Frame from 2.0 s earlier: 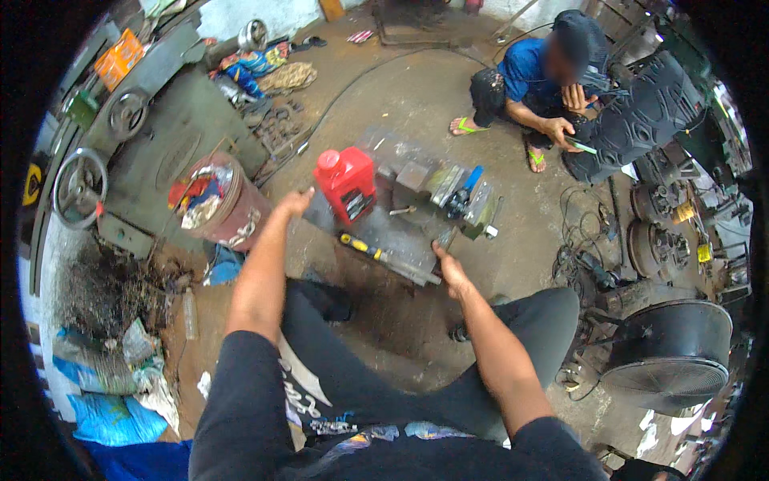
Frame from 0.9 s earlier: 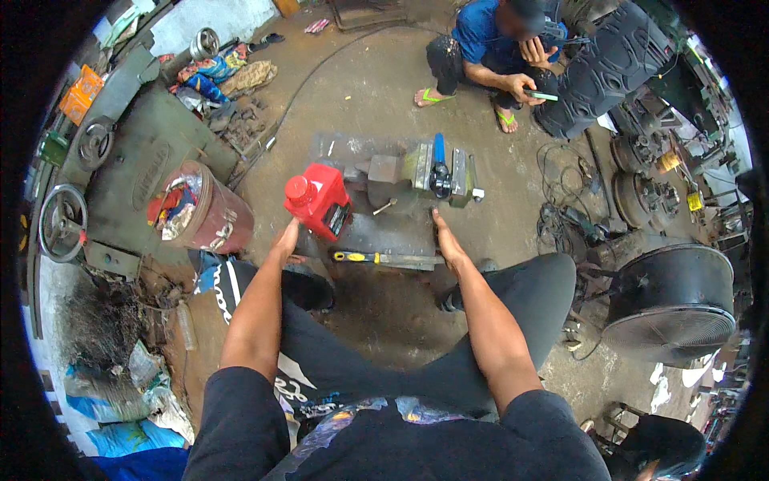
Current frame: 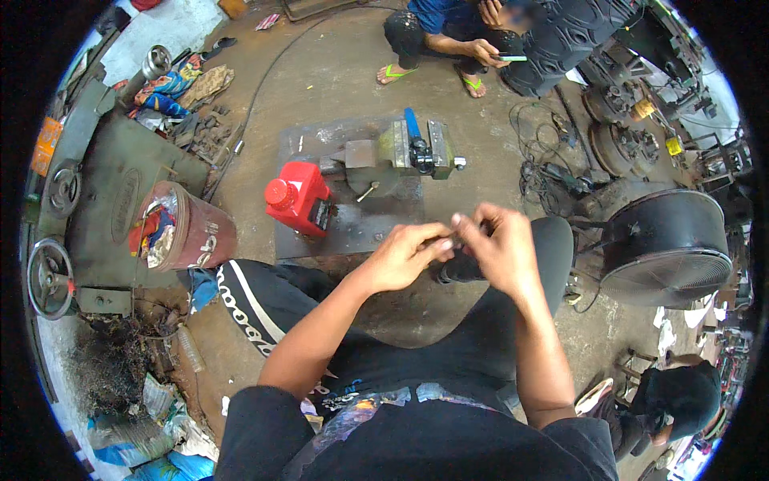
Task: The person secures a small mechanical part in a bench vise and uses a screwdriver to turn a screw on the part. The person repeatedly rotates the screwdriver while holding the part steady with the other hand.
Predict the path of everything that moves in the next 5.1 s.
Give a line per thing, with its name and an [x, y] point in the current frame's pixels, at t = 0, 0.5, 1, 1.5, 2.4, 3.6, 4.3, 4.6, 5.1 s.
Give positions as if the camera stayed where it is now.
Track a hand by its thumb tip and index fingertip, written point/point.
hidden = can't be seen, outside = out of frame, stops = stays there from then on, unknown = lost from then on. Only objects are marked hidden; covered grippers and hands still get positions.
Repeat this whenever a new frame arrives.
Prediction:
metal file with yellow and black handle: [455, 239] [454, 229] [447, 216] [442, 221] [445, 215] [446, 217] [445, 219] [444, 220] [440, 208]
left hand: [446, 241]/[445, 236] [437, 198]/[453, 204] [428, 186]/[446, 192] [439, 184]/[449, 198] [437, 179]/[445, 198] [439, 181]/[448, 205] [440, 184]/[448, 200] [439, 181]/[446, 206] [437, 176]/[445, 194]
right hand: [457, 224]/[473, 238] [465, 286]/[477, 243] [464, 273]/[469, 229] [449, 295]/[458, 237] [447, 286]/[453, 228] [452, 285]/[454, 228] [449, 294]/[454, 234] [447, 292]/[452, 232] [443, 289]/[445, 222]

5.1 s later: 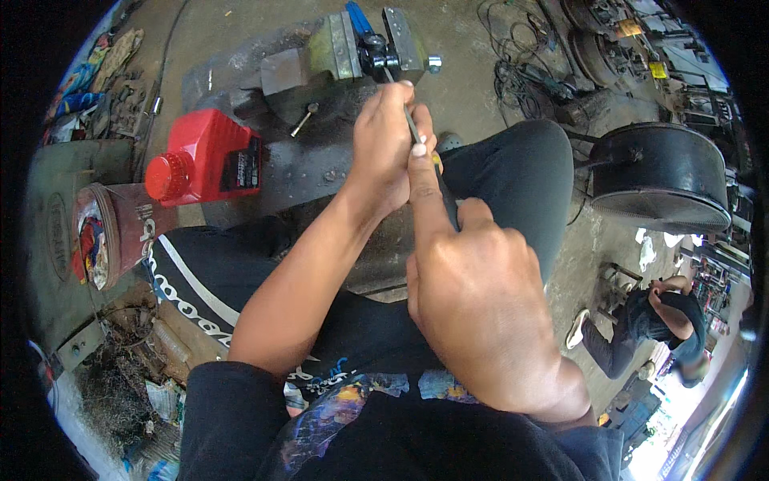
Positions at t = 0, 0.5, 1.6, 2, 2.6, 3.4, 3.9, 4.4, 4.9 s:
metal file with yellow and black handle: [419, 141] [429, 153] [431, 160] [429, 168] [425, 171] [428, 165] [439, 168] [427, 172] [427, 178]
left hand: [405, 86]/[419, 111] [412, 99]/[422, 126] [415, 94]/[394, 114] [475, 173]/[443, 187] [467, 188]/[451, 192] [469, 163]/[427, 165] [468, 169]/[438, 166] [485, 182]/[445, 171] [467, 181]/[435, 168]
right hand: [437, 267]/[432, 163] [455, 272]/[449, 179] [459, 272]/[458, 195] [433, 276]/[458, 219] [418, 322]/[446, 325] [412, 300]/[446, 318] [487, 232]/[440, 245] [456, 254]/[431, 280] [449, 259]/[434, 281]

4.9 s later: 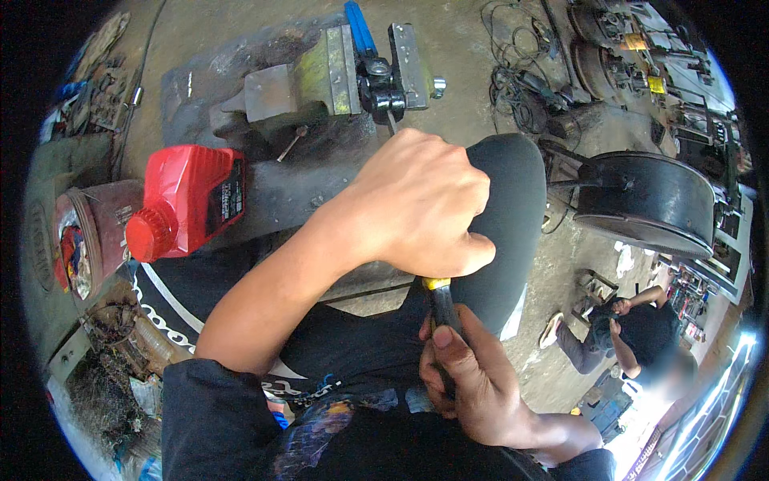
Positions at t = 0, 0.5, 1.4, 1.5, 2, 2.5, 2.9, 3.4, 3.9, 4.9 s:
metal file with yellow and black handle: [423, 234] [425, 240] [422, 218] [423, 221] [421, 220] [428, 246] [428, 249] [424, 236] [418, 216] [411, 273]
left hand: [462, 236]/[430, 220] [459, 237]/[428, 217] [456, 217]/[429, 199] [459, 216]/[428, 197] [457, 220]/[428, 202] [458, 236]/[429, 218] [455, 240]/[434, 217] [458, 231]/[430, 211] [455, 214]/[422, 195] [440, 277]/[416, 267]
right hand: [440, 329]/[423, 335] [449, 328]/[422, 335] [441, 308]/[416, 317] [440, 306]/[417, 317] [438, 309]/[416, 320] [443, 331]/[422, 340] [446, 338]/[419, 344] [436, 322]/[414, 329] [430, 306]/[411, 312] [422, 343]/[423, 357]

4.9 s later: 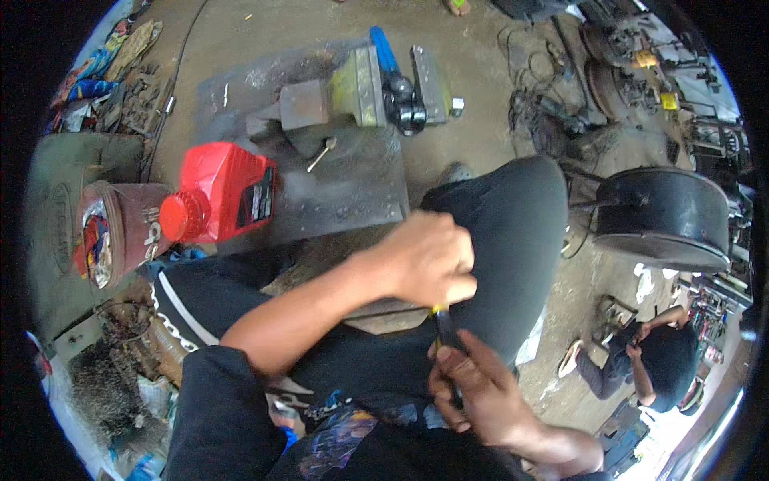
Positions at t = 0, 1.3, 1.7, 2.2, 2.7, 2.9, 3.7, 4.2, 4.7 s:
metal file with yellow and black handle: [430, 279] [444, 234] [447, 239] [445, 235] [445, 242] [438, 216] [446, 246] [447, 245] [446, 237]
left hand: [459, 286]/[436, 276] [488, 236]/[449, 216] [484, 252]/[456, 229] [473, 238]/[449, 219] [477, 242]/[458, 224] [477, 217]/[448, 199] [475, 247]/[452, 227] [479, 245]/[454, 227] [482, 235]/[456, 219]
right hand: [438, 346]/[438, 362] [447, 323]/[432, 316] [455, 317]/[431, 315] [441, 304]/[435, 322] [434, 314]/[435, 328] [435, 287]/[430, 302] [441, 325]/[435, 342] [437, 321]/[433, 335] [438, 318]/[436, 331]

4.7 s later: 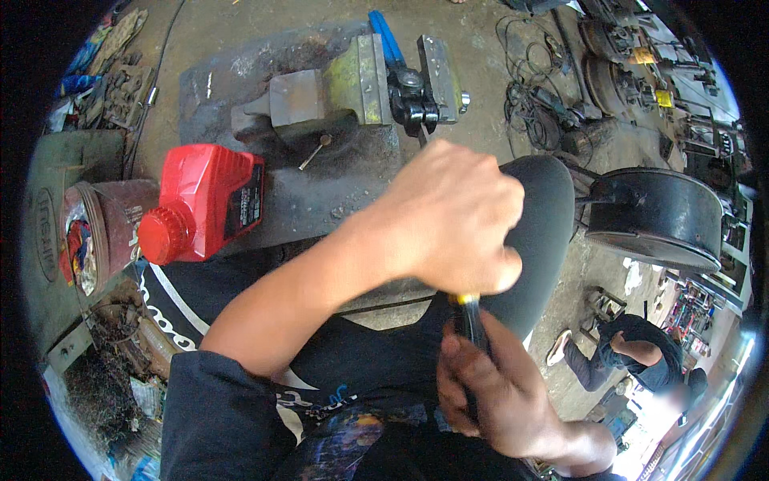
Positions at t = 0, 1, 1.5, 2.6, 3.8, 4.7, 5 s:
metal file with yellow and black handle: [454, 249] [445, 226] [449, 280] [603, 380] [586, 362] [587, 375] [535, 290]
left hand: [490, 245]/[463, 228] [486, 218]/[457, 202] [487, 285]/[457, 271] [554, 419]/[691, 167] [575, 433]/[696, 203] [587, 396]/[692, 234] [549, 238]/[599, 150]
right hand: [447, 336]/[444, 346] [442, 304]/[444, 328] [450, 359]/[448, 365] [535, 465]/[514, 431] [520, 426]/[555, 402] [559, 416]/[500, 459] [508, 379]/[498, 361]

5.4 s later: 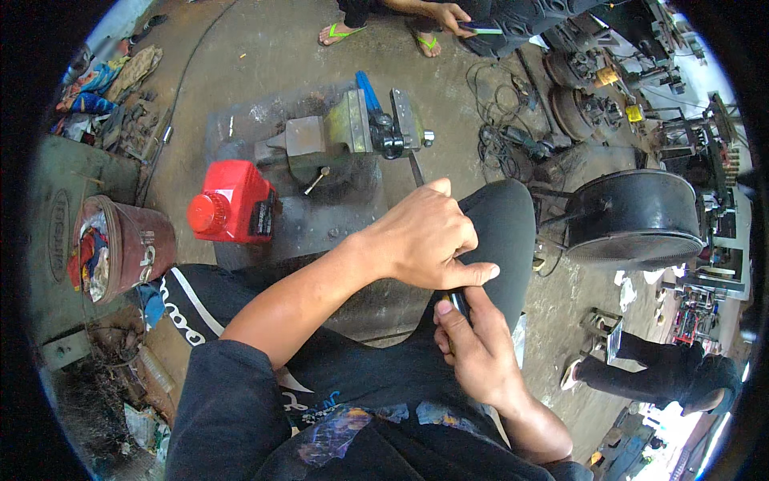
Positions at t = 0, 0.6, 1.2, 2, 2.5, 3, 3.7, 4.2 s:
metal file with yellow and black handle: [440, 240] [430, 238] [430, 238] [429, 225] [425, 231] [421, 230] [420, 237] [423, 239]
left hand: [487, 278]/[439, 258] [480, 275]/[431, 257] [475, 270]/[426, 258] [491, 261]/[430, 247] [491, 266]/[420, 250] [480, 259]/[422, 246] [465, 269]/[419, 252] [468, 265]/[418, 248]
right hand: [440, 304]/[440, 296] [435, 316]/[433, 306] [439, 312]/[433, 307] [434, 308]/[431, 280] [433, 315]/[433, 268] [430, 311]/[434, 272] [425, 332]/[441, 291] [427, 334]/[444, 303]

